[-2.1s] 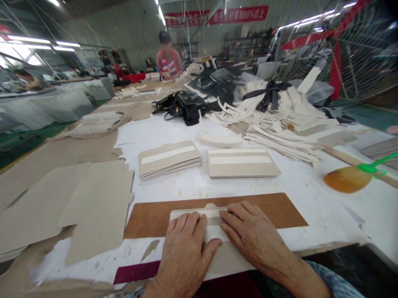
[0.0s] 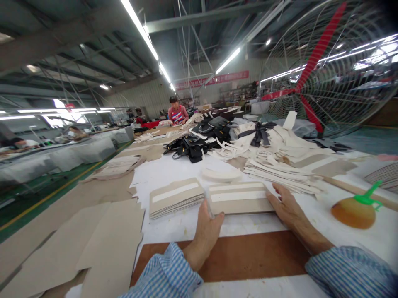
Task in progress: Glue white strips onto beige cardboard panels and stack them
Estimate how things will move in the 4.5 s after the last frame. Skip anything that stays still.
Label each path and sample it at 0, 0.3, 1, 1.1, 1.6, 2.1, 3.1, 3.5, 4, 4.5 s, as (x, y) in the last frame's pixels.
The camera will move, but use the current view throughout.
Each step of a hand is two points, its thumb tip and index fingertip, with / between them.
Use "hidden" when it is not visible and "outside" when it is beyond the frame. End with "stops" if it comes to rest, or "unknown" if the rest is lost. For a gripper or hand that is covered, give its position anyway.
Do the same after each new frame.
beige cardboard panel: (176, 195) (176, 195) (176, 195) (176, 195) (176, 195) (176, 196) (171, 200) (216, 267) (224, 276) (224, 285)
left hand: (223, 213)/(215, 198) (226, 220)/(215, 200) (159, 213)/(156, 209) (160, 213)/(158, 209) (160, 213)/(157, 210) (162, 214)/(157, 209) (146, 210)/(146, 213) (170, 284)/(168, 285) outside outside
right hand: (266, 194)/(267, 187) (266, 195)/(267, 188) (197, 194)/(197, 187) (198, 194)/(199, 188) (198, 188)/(201, 184) (197, 192)/(199, 188) (188, 203)/(192, 188) (261, 275)/(263, 259) (274, 290)/(271, 276) outside/(271, 285)

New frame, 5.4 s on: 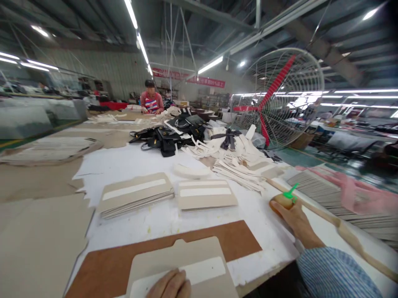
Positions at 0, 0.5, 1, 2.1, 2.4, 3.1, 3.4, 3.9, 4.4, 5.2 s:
glue bottle with green nozzle: (255, 211) (246, 210) (195, 245) (139, 263) (137, 263) (155, 251) (148, 252) (163, 243) (172, 239) (192, 230)

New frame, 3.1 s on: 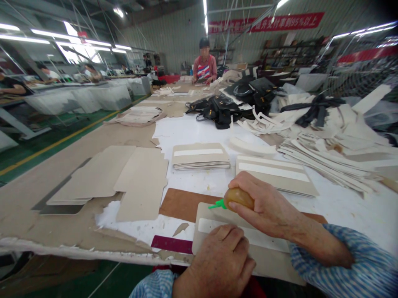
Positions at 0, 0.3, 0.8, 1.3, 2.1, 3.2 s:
glue bottle with green nozzle: (238, 199) (229, 198) (237, 197) (243, 197) (260, 198) (306, 211)
left hand: (256, 264)/(248, 255) (256, 264)/(247, 256) (256, 264)/(248, 253) (255, 262)/(249, 251) (255, 262)/(250, 247) (251, 258)/(251, 242)
right hand: (233, 200)/(229, 193) (225, 199)/(222, 192) (233, 197)/(229, 189) (239, 197)/(235, 189) (256, 198)/(252, 190) (299, 208)/(295, 201)

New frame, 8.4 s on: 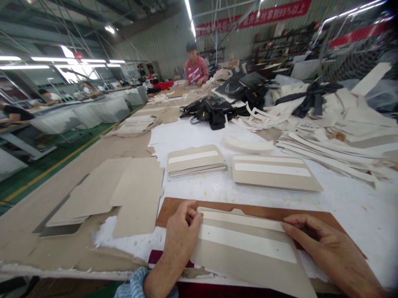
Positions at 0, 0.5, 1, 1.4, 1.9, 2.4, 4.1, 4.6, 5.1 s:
beige cardboard panel: (244, 247) (244, 247) (244, 247) (244, 247) (244, 247) (244, 247) (244, 247) (245, 245) (275, 176)
narrow white strip: (241, 220) (241, 221) (243, 222) (239, 218) (237, 217) (236, 216) (240, 218) (237, 218) (267, 161)
left hand: (198, 213)/(198, 205) (196, 214)/(196, 203) (197, 214)/(201, 213) (199, 211)/(201, 214) (199, 213)/(198, 214) (199, 213)/(198, 215) (217, 242)/(214, 221) (196, 242)/(193, 217) (247, 185)/(237, 165)
right hand: (284, 224)/(285, 226) (284, 230)/(285, 230) (285, 230)/(287, 230) (282, 225)/(283, 230) (281, 223)/(283, 231) (281, 222)/(282, 234) (309, 248)/(300, 234) (287, 255)/(287, 227) (307, 175)/(305, 164)

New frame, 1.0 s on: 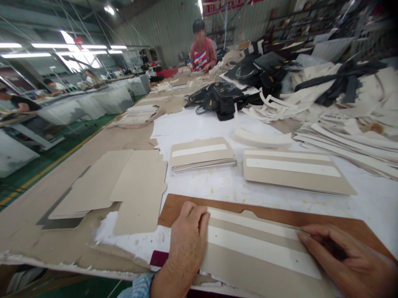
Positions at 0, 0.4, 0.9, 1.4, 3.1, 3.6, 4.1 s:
beige cardboard panel: (258, 252) (258, 252) (258, 252) (258, 252) (258, 252) (259, 255) (297, 175)
narrow white strip: (254, 224) (250, 221) (248, 219) (247, 218) (251, 221) (248, 221) (286, 157)
left hand: (202, 213)/(207, 212) (204, 211)/(206, 214) (205, 212)/(203, 212) (204, 212)/(203, 213) (225, 246)/(221, 222) (200, 244)/(198, 216) (263, 185)/(250, 161)
right hand: (302, 236)/(303, 234) (301, 231)/(300, 236) (299, 229)/(301, 237) (299, 227)/(299, 240) (335, 262)/(321, 242) (306, 266)/(308, 235) (335, 174)/(331, 162)

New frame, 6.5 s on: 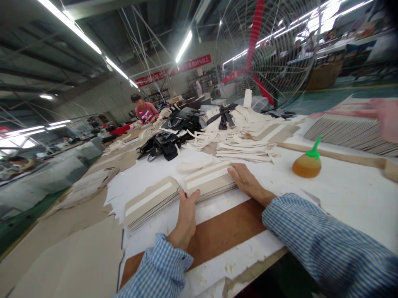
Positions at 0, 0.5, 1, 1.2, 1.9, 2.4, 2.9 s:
right hand: (228, 170)/(227, 165) (229, 171)/(230, 165) (231, 171)/(231, 166) (236, 169)/(234, 166) (176, 194)/(173, 195) (175, 193)/(177, 187) (164, 187)/(167, 183)

